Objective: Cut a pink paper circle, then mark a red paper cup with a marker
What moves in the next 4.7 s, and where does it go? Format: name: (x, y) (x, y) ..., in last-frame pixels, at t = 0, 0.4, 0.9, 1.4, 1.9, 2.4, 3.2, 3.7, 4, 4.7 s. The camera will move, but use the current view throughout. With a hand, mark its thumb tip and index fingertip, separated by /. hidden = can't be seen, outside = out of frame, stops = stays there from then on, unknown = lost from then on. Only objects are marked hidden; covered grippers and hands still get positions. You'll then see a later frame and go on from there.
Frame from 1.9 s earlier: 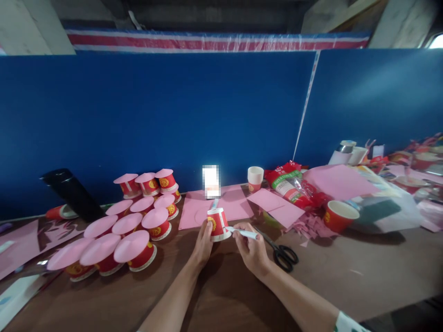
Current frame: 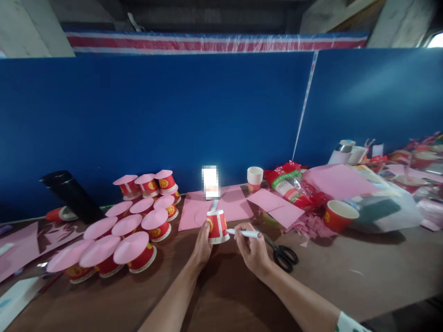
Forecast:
red paper cup with gold emblem: (218, 227) (217, 227) (218, 226) (215, 224) (216, 224) (209, 232) (212, 243) (214, 250) (213, 251) (212, 247)
white marker: (245, 233) (244, 234) (247, 234) (237, 235) (237, 233) (235, 235) (232, 240) stops
left hand: (207, 223)/(216, 223) (207, 222)/(215, 222) (208, 222)/(215, 223) (205, 221)/(215, 217) (208, 223)/(214, 219) (200, 230)/(209, 226) unknown
right hand: (239, 232)/(236, 237) (239, 232)/(237, 238) (241, 233)/(238, 236) (234, 234)/(228, 224) (237, 240)/(229, 227) (237, 244)/(230, 229) (235, 250)/(229, 240) (236, 253)/(230, 246) (235, 255)/(231, 246) (234, 258)/(230, 244)

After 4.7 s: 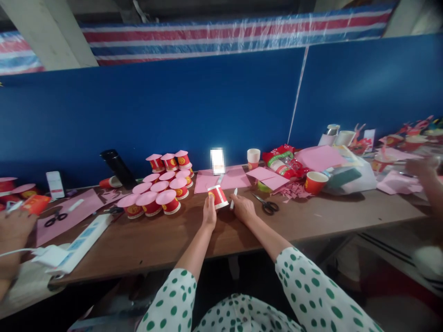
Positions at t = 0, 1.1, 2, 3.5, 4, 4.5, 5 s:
left hand: (212, 195)/(216, 195) (213, 195)/(218, 195) (215, 195)/(219, 196) (217, 197)/(221, 196) (217, 197)/(221, 197) (217, 197)/(221, 196) (222, 202)/(222, 195)

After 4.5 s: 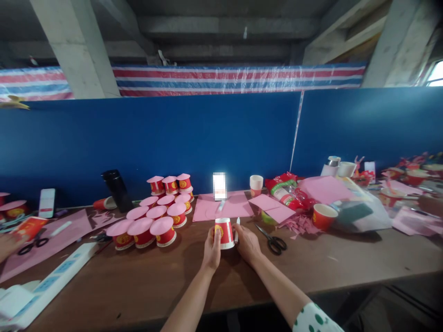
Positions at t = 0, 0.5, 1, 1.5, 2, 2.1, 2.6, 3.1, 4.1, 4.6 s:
red paper cup with gold emblem: (224, 233) (228, 237) (217, 212) (214, 213) (215, 216) (216, 216) (218, 216) (219, 217) stops
white marker: (237, 226) (238, 225) (239, 215) (244, 214) (239, 223) stops
left hand: (219, 230)/(223, 228) (225, 237)/(225, 228) (211, 209)/(213, 207) (207, 211)/(210, 209) (208, 212)/(212, 211) (209, 212)/(214, 211) (211, 211)/(218, 212) unknown
right hand: (238, 240)/(232, 229) (236, 236)/(232, 230) (243, 225)/(233, 210) (241, 214)/(237, 207) (236, 223)/(232, 219) (234, 223)/(231, 220) (233, 225)/(232, 225) stops

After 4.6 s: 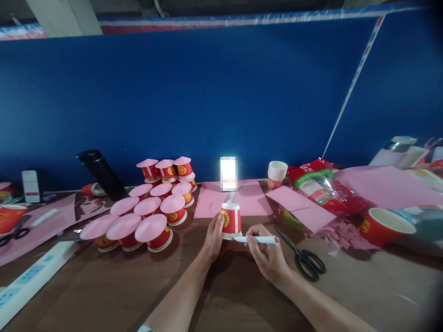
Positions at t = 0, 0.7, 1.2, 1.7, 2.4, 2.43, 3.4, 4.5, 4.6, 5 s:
white marker: (256, 239) (259, 238) (260, 236) (260, 235) (265, 232) (264, 231) (254, 229) (250, 230) stops
left hand: (222, 216)/(228, 220) (218, 214)/(226, 215) (216, 214)/(224, 213) (216, 213)/(225, 212) (215, 212)/(224, 210) (215, 212)/(223, 210) (228, 221)/(226, 212) stops
right hand: (249, 237)/(248, 241) (251, 235)/(251, 239) (252, 233)/(252, 238) (253, 231)/(253, 237) (259, 229)/(255, 226) (259, 229)/(254, 225) (252, 229)/(246, 217) (251, 233)/(244, 219) stops

